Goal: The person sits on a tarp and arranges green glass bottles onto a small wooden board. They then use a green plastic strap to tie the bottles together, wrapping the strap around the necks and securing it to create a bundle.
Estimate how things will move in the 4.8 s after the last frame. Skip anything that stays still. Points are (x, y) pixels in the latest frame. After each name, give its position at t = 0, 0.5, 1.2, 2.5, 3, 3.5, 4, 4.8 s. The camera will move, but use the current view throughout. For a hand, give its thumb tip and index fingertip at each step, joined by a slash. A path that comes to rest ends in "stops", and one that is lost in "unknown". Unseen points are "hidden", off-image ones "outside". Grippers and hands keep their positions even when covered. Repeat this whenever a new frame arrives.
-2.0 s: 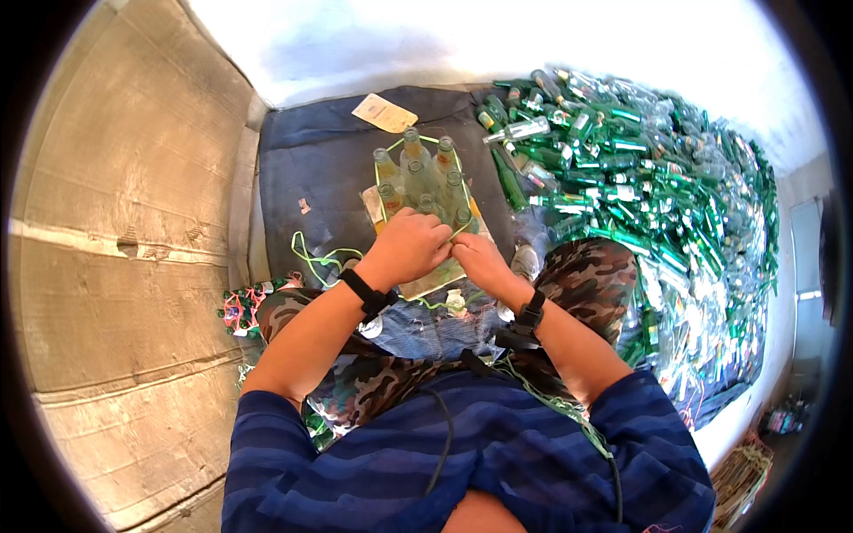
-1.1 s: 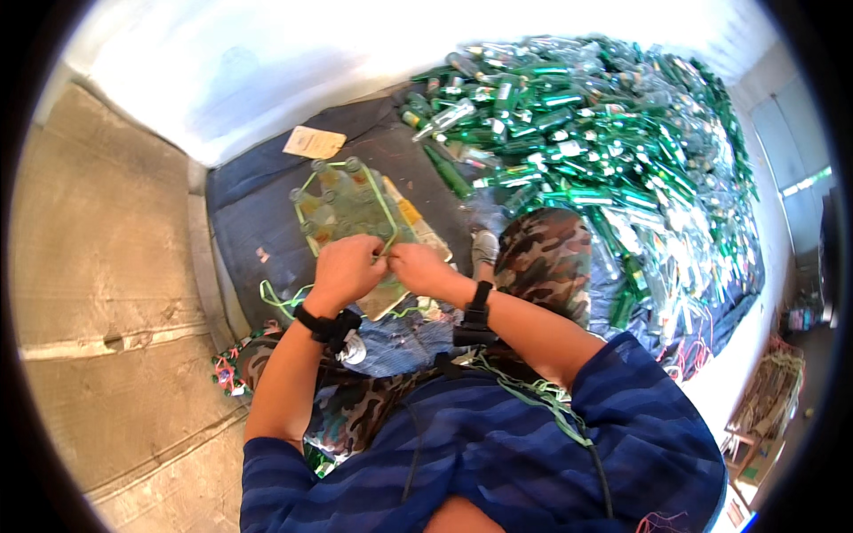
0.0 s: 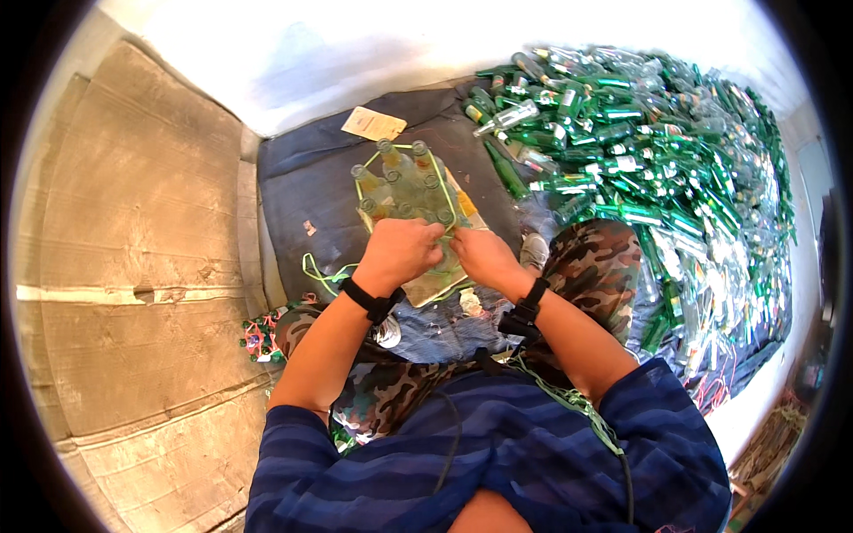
green plastic strap: (448, 232) (445, 233) (437, 236) (425, 230) (429, 231) (428, 236) (454, 223) (446, 235)
left hand: (438, 244)/(431, 239) (428, 235)/(422, 234) (410, 234)/(412, 232) (397, 202)/(397, 201) (404, 195)/(410, 190) (402, 203)/(409, 197) (438, 217)/(438, 211) (442, 244)/(433, 220)
right hand: (455, 242)/(462, 244) (455, 244)/(464, 247) (453, 243)/(463, 246) (447, 243)/(454, 245) (447, 248)/(451, 248) (454, 248)/(459, 249) (466, 235)/(468, 245) (458, 223)/(465, 241)

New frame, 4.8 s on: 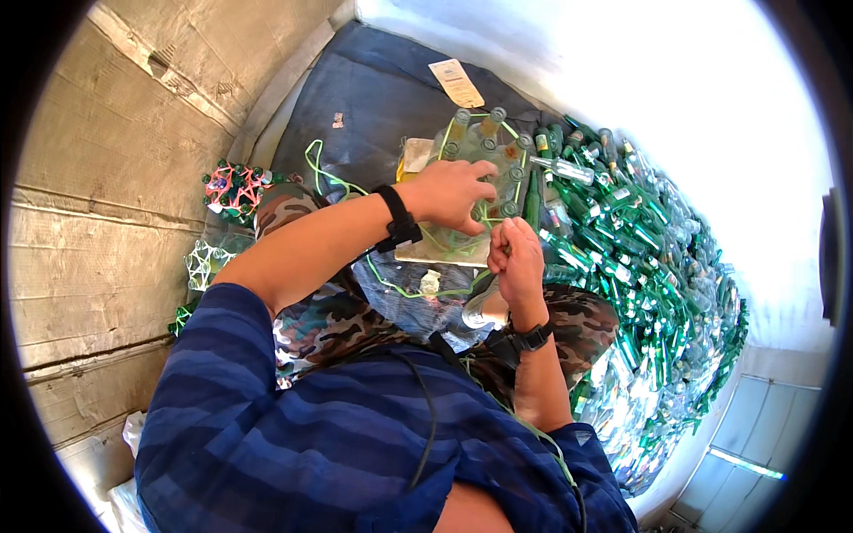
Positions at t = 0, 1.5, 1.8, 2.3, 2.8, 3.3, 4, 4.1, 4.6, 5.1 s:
bundle of clear glass bottles: (480, 160) (480, 160) (480, 160) (480, 160) (480, 160) (480, 160) (480, 160) (480, 160) (468, 172) (471, 176)
green plastic strap: (489, 221) (498, 211) (502, 202) (508, 202) (506, 201) (507, 201) (486, 211) (472, 207) (472, 203) (458, 204)
left hand: (477, 226)/(483, 200) (477, 224)/(480, 204) (486, 214)/(477, 203) (491, 208)/(488, 200) (491, 207)/(487, 202) (491, 208)/(488, 202) (482, 210)/(488, 193) (468, 191)/(475, 172) (434, 202)/(433, 149) (434, 181)/(447, 136)
right hand: (510, 220)/(505, 238) (522, 174)/(527, 191) (523, 174)/(524, 189) (519, 192)/(523, 199) (506, 206)/(507, 204) (513, 207)/(507, 210) (502, 206)/(494, 204) (503, 205)/(494, 202) (504, 223)/(507, 213) (488, 224)/(474, 214)

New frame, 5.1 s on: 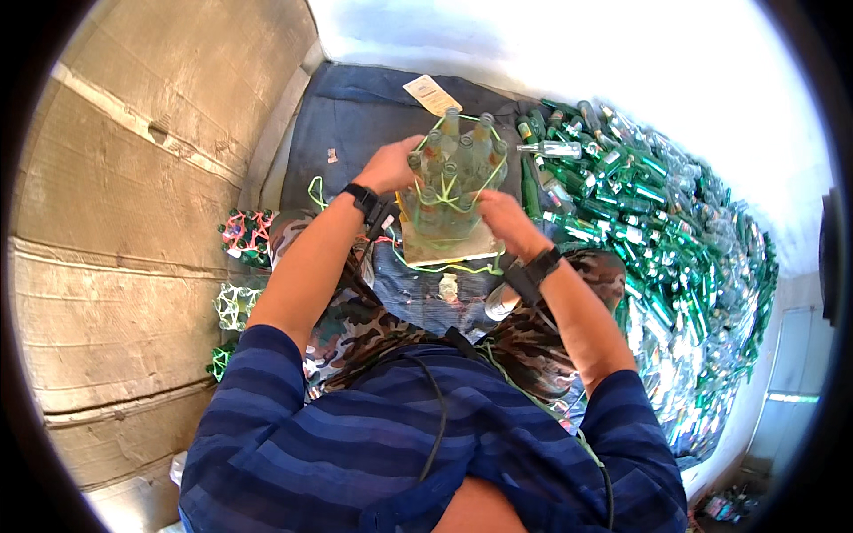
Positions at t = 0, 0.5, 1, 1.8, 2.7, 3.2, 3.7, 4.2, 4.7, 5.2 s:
left hand: (421, 184)/(423, 142) (414, 149)/(423, 137) (447, 205)/(449, 199) (438, 199)/(436, 195) (450, 207)/(453, 201) (446, 189)/(439, 187) (430, 185)/(422, 180) (421, 161)/(418, 157) (432, 151)/(431, 146) (433, 151)/(433, 145)
right hand: (478, 211)/(464, 205) (456, 214)/(455, 216) (447, 212)/(448, 219) (433, 217)/(436, 218) (446, 214)/(450, 213) (465, 205)/(468, 213) (467, 202)/(471, 211) (453, 206)/(456, 214) (451, 205)/(454, 210) (450, 206)/(450, 206)

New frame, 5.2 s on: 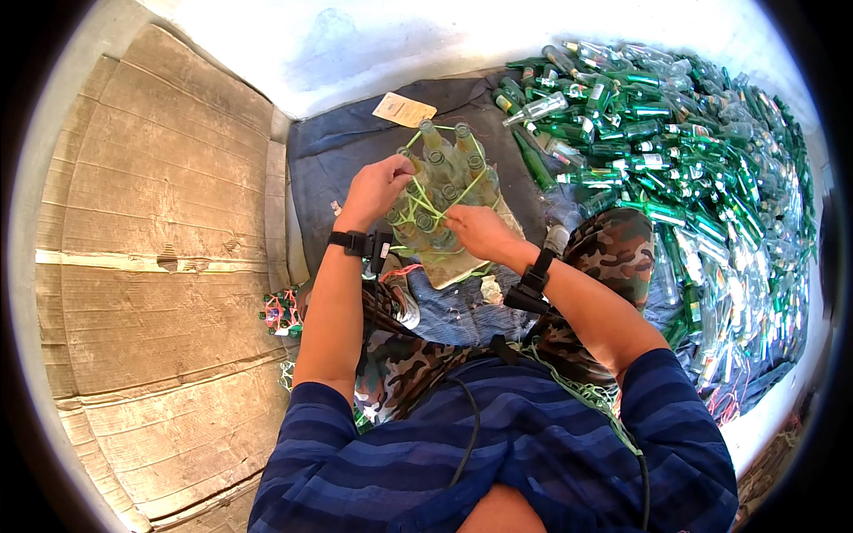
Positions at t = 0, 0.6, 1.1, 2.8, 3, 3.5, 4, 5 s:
green plastic strap: (436, 213) (436, 214) (439, 216) (445, 212) (449, 209) (452, 186) (459, 184) (467, 190)
left hand: (408, 178)/(406, 172) (409, 181)/(410, 176) (406, 185)/(412, 179) (441, 221)/(438, 187) (445, 217)/(438, 199) (444, 201)/(438, 203) (441, 196)/(439, 195) (445, 205)/(441, 193)
right hand: (448, 223)/(449, 221) (451, 226)/(452, 226) (467, 229)/(462, 232) (461, 213)/(471, 225) (466, 197)/(473, 211) (470, 176)/(468, 187) (472, 182)/(482, 190) (480, 187)/(489, 163)

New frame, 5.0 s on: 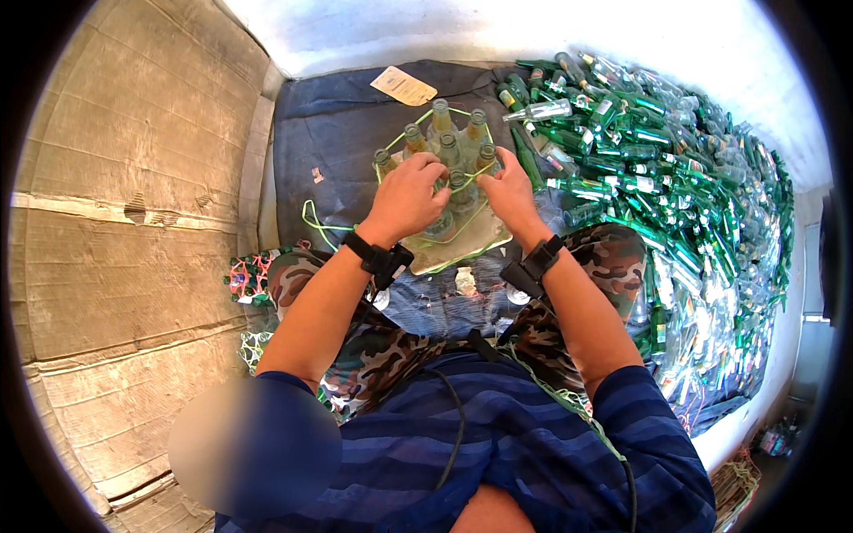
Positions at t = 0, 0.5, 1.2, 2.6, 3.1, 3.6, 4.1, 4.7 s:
bundle of clear glass bottles: (437, 161) (437, 161) (438, 172) (406, 183) (412, 177) (435, 162) (437, 157) (453, 156)
green plastic strap: (469, 179) (470, 177) (441, 185) (468, 174) (473, 194) (459, 204) stops
left hand: (446, 190)/(443, 178) (450, 191)/(444, 175) (386, 200)/(380, 181) (445, 129)/(438, 119) (470, 206)/(457, 196) (442, 202)/(443, 197) (441, 207)/(446, 204) (440, 204)/(439, 202)
right hand: (481, 178)/(493, 155) (478, 173)/(483, 149) (479, 173)/(479, 152) (476, 186)/(484, 183) (470, 200)/(473, 193) (454, 208)/(465, 186) stops

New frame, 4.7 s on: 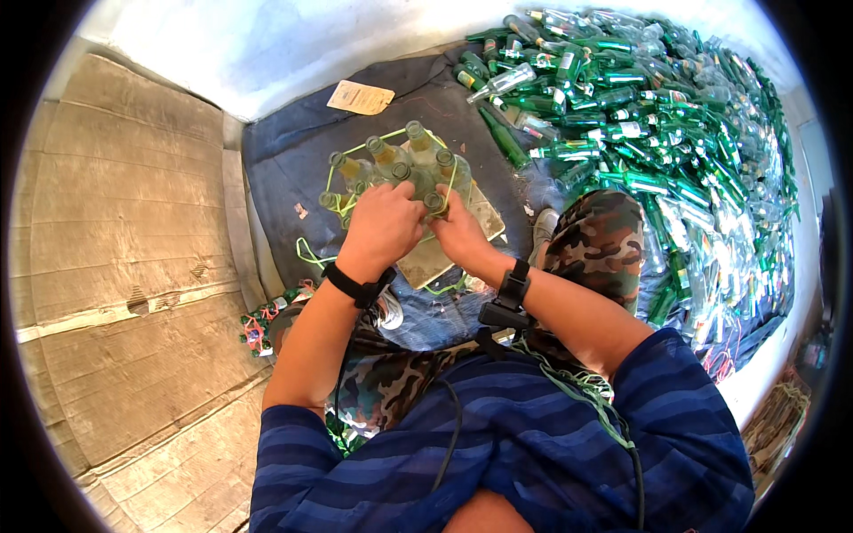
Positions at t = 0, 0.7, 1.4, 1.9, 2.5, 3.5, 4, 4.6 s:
green plastic strap: (432, 217) (429, 214) (412, 215) stops
left hand: (414, 222)/(414, 220) (413, 214)/(403, 209) (373, 203)/(380, 201) (387, 198)/(389, 187) (386, 178)/(395, 173) (394, 158)/(396, 151) (403, 157)/(406, 153) (393, 164)/(397, 156)
right hand: (431, 218)/(440, 189) (441, 229)/(454, 231) (431, 231)/(439, 235) (424, 233)/(434, 237) (424, 233)/(433, 238) (429, 230)/(431, 228) (433, 229)/(433, 229) (434, 235)/(440, 239)

